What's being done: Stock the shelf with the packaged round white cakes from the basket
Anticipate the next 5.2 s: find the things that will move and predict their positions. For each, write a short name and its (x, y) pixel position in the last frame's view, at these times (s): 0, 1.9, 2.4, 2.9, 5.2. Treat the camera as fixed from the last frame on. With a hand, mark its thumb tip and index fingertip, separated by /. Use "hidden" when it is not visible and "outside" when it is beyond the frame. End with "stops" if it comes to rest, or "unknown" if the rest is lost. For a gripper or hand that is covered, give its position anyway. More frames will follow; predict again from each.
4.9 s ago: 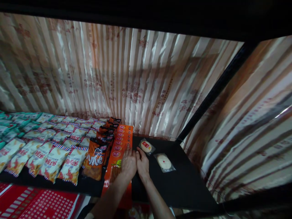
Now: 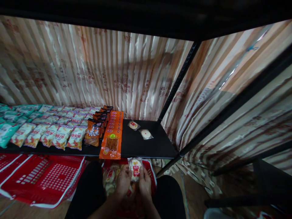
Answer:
wrapped round white cake with red label: (135, 168) (129, 127) (127, 122) (132, 121) (128, 117)
left hand: (130, 171)/(131, 168) (126, 131)/(126, 129) unknown

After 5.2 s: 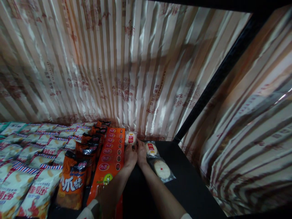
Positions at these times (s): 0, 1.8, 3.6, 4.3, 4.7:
wrapped round white cake with red label: (151, 148) (157, 196) hidden hidden hidden
right hand: (137, 145)/(136, 140) (149, 179)/(142, 172) unknown

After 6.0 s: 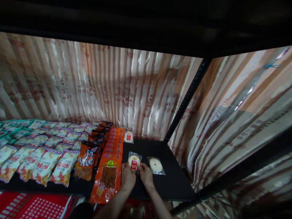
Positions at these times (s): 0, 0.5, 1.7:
wrapped round white cake with red label: (134, 162) (132, 151) (129, 139)
left hand: (131, 170)/(130, 164) (130, 159)/(130, 154) (129, 150)/(130, 145)
right hand: (138, 165)/(137, 167) (136, 153)/(135, 155) (133, 142)/(132, 142)

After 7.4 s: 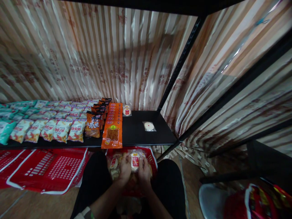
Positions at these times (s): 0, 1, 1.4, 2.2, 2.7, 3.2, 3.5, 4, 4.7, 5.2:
wrapped round white cake with red label: (135, 161) (134, 148) (133, 138) (132, 125) (130, 120) (129, 116) (129, 114) stops
left hand: (130, 156)/(131, 155) (129, 144)/(129, 141) (128, 135)/(129, 134) (128, 128)/(128, 124) (129, 125)/(129, 122) (129, 124)/(129, 119) (129, 123)/(128, 118) (129, 121)/(128, 116) (129, 121)/(128, 117) (130, 120)/(130, 116)
right hand: (141, 158)/(139, 159) (138, 145)/(136, 147) (137, 135)/(136, 139) (136, 126)/(135, 126) (134, 121)/(134, 121) (133, 118)/(133, 118) (133, 116)/(132, 116) stops

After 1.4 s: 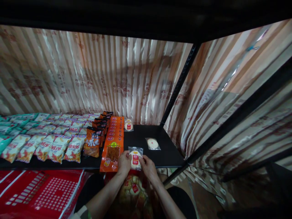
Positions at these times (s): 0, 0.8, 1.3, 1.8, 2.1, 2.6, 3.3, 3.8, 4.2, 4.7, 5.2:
wrapped round white cake with red label: (135, 159) (133, 143) (132, 137) (131, 132) (130, 130) (130, 128) stops
left hand: (129, 155)/(130, 153) (129, 145)/(129, 141) (130, 143)/(130, 138) (131, 141)/(130, 135) (131, 139)/(130, 134) (130, 138)/(129, 132) (130, 138)/(129, 132) (131, 137)/(131, 131) stops
right hand: (140, 156)/(139, 161) (138, 144)/(137, 143) (136, 138)/(135, 138) (134, 133)/(134, 133) (134, 132)/(133, 132) (133, 130)/(133, 130) (133, 130)/(133, 130) (133, 130)/(133, 129) (132, 129)/(133, 129) (134, 125)/(135, 125) (133, 124)/(133, 123)

